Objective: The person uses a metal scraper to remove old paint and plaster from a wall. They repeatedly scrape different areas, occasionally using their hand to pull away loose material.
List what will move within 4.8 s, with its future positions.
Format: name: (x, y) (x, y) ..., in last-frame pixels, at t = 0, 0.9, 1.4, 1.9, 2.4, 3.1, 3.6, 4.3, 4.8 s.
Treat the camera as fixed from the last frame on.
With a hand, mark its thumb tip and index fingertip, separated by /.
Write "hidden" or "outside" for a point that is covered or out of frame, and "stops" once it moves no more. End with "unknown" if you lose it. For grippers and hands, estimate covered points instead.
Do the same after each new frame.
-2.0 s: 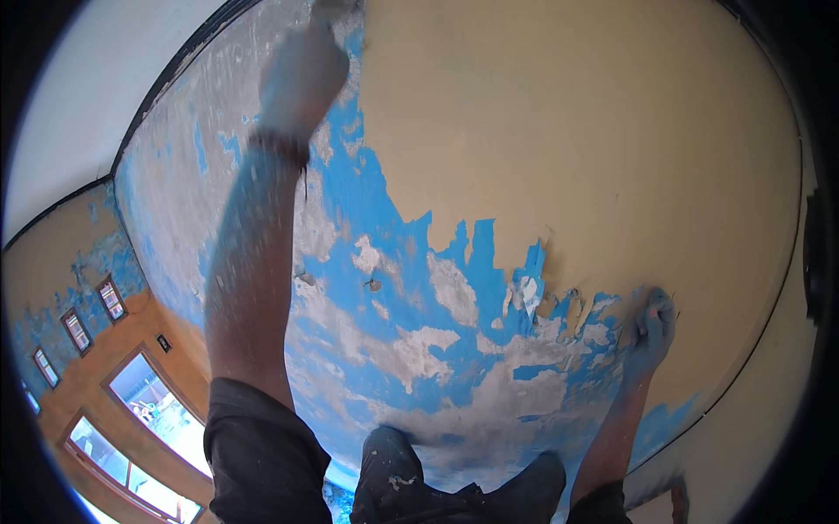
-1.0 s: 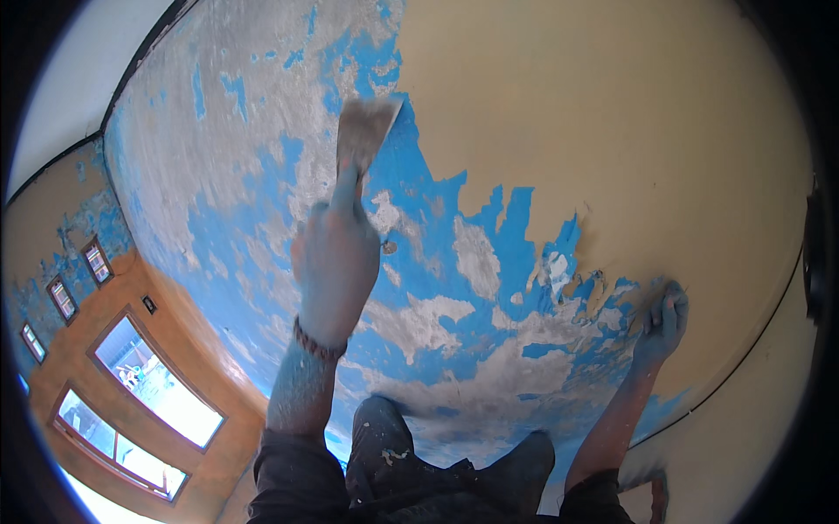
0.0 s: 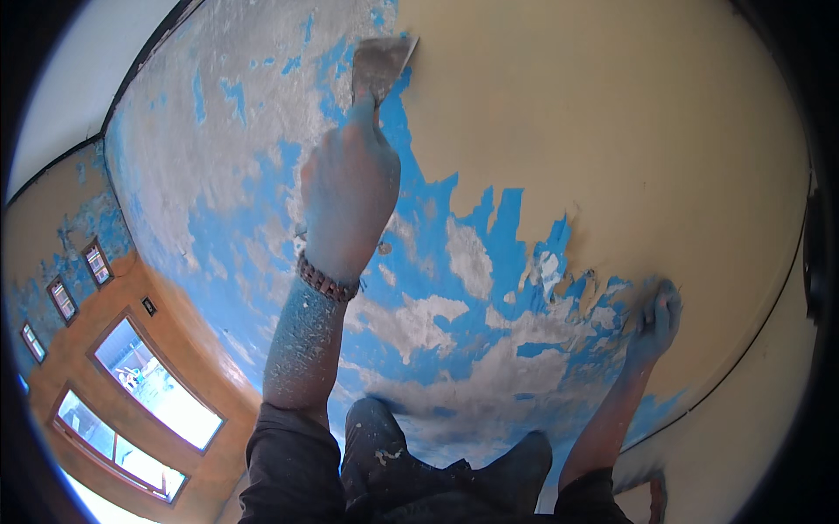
metal paint scraper: (375, 76) (471, 292) (478, 277) (473, 280) (483, 221) (477, 236) (497, 227) (456, 252) (439, 201)
left hand: (370, 127)/(366, 103) (409, 295)/(406, 294) (368, 247)/(383, 249) (373, 243)/(383, 252) (377, 243)/(382, 257) (381, 241)/(382, 259) (383, 241)/(385, 257) (380, 241)/(381, 253) (379, 239)/(384, 249)
right hand: (663, 296)/(659, 289) (450, 355)/(453, 335) (472, 327)/(491, 297) (464, 330)/(488, 303) (474, 282)/(503, 256) (472, 280)/(492, 262) (490, 277)/(523, 249) (445, 294)/(479, 264) (424, 265)/(458, 239)

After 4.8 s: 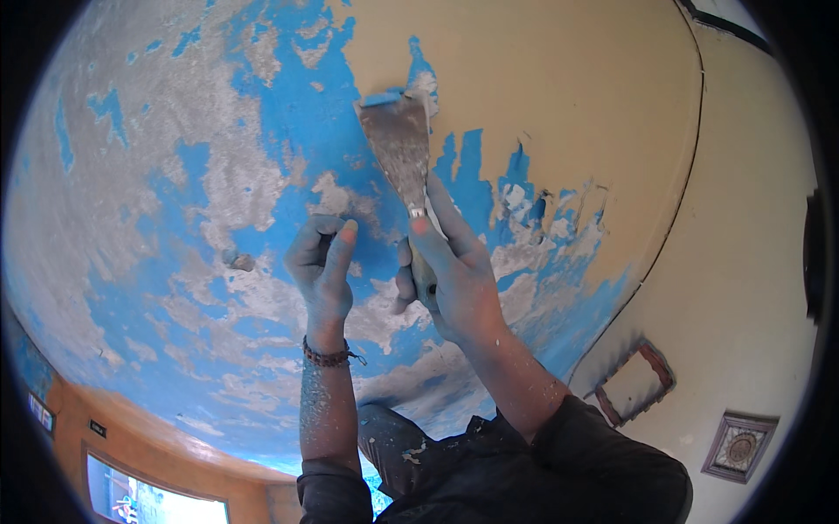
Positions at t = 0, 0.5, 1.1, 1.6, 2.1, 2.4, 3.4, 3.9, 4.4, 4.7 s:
metal paint scraper: (405, 164) (422, 216) (409, 169) (401, 69) (427, 43) (450, 31) (443, 86) (441, 1) (429, 5) outside
left hand: (345, 229)/(349, 239) (346, 237)/(353, 250) (345, 227)/(350, 248) (342, 228)/(348, 250) (349, 227)/(351, 254) stops
right hand: (422, 234)/(428, 199) (434, 253)/(440, 218) (416, 216)/(423, 182) (406, 116)/(389, 113) (449, 89)/(439, 78) (477, 90)/(485, 57) (455, 143)/(449, 115) (458, 81)/(452, 52) (442, 61)/(435, 34) (433, 16)/(440, 7)

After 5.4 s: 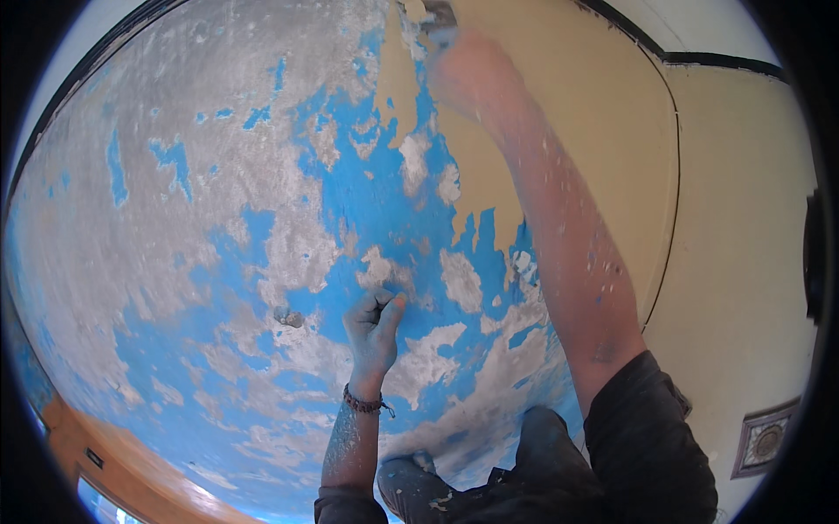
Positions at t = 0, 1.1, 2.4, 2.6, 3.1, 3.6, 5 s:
metal paint scraper: (439, 18) (426, 126) (448, 168) (446, 113) (455, 148) (434, 62) (430, 28)
right hand: (445, 58)/(445, 50) (450, 206)/(445, 170) (464, 219)/(454, 196) (468, 180)/(457, 161) (469, 197)/(457, 171) (453, 130)/(446, 113) (446, 83)/(440, 72)

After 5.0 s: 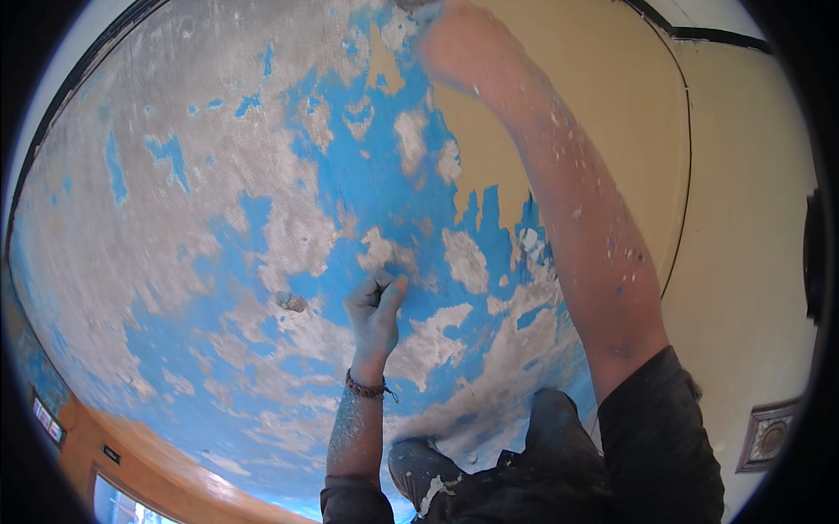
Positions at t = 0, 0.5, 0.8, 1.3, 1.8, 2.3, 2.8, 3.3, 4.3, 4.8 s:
metal paint scraper: (417, 5) (443, 136) (429, 82) (420, 90) (397, 28) (416, 49) (412, 26) (483, 120) (442, 10) (432, 21)
left hand: (401, 275)/(398, 296) (397, 278)/(395, 295) (401, 275)/(397, 294) (400, 276)/(398, 294) (399, 275)/(397, 294) (398, 275)/(396, 293) (402, 277)/(396, 296) (399, 285)/(393, 303) (396, 291)/(393, 302) (396, 293)/(391, 305)
right hand: (436, 60)/(430, 49) (469, 190)/(449, 157) (454, 149)/(447, 130) (436, 141)/(434, 123) (431, 97)/(421, 85) (443, 94)/(431, 79) (459, 79)/(441, 65) (565, 101)/(546, 79) outside outside

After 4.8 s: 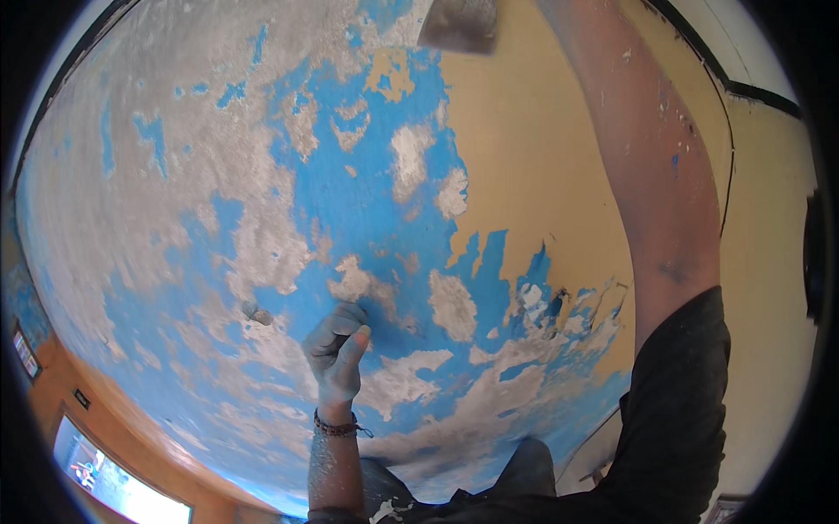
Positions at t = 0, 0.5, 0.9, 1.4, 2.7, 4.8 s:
metal paint scraper: (463, 20) (445, 13) (418, 22) (398, 16) (448, 57) hidden
left hand: (366, 331)/(361, 341) (368, 330)/(364, 340) (368, 328)/(364, 338) (368, 330)/(364, 341) (371, 328)/(367, 338) (388, 316)/(383, 332)

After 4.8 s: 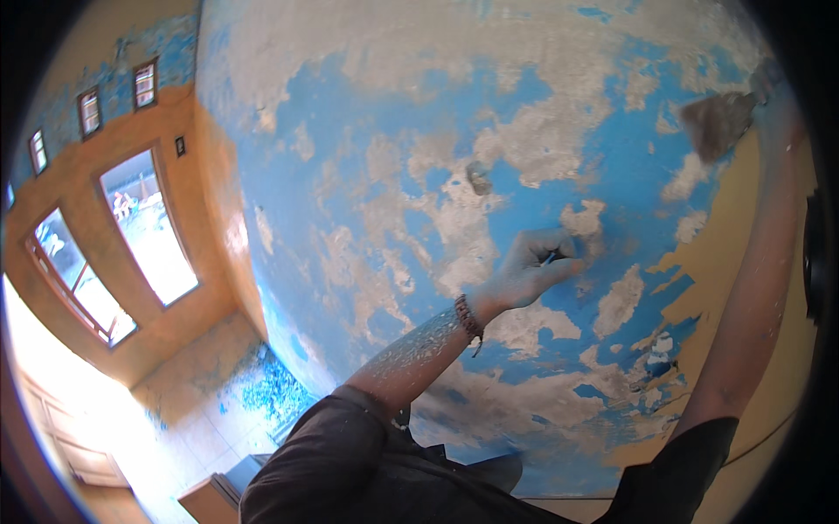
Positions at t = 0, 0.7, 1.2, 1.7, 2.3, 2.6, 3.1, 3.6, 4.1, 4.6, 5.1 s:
metal paint scraper: hidden hidden (618, 392) (530, 450) (534, 447) (557, 445) (591, 367) (581, 324) (572, 306) (575, 275) (587, 271)
left hand: (578, 264)/(562, 273) (575, 255)/(568, 263) (591, 241)/(585, 241) (712, 201)/(725, 142) (689, 234)/(701, 175) (561, 350)/(582, 320) (563, 397)/(571, 384) (547, 364)/(540, 369) (549, 355)/(543, 332) (550, 327)/(541, 296) (563, 327)/(557, 295)

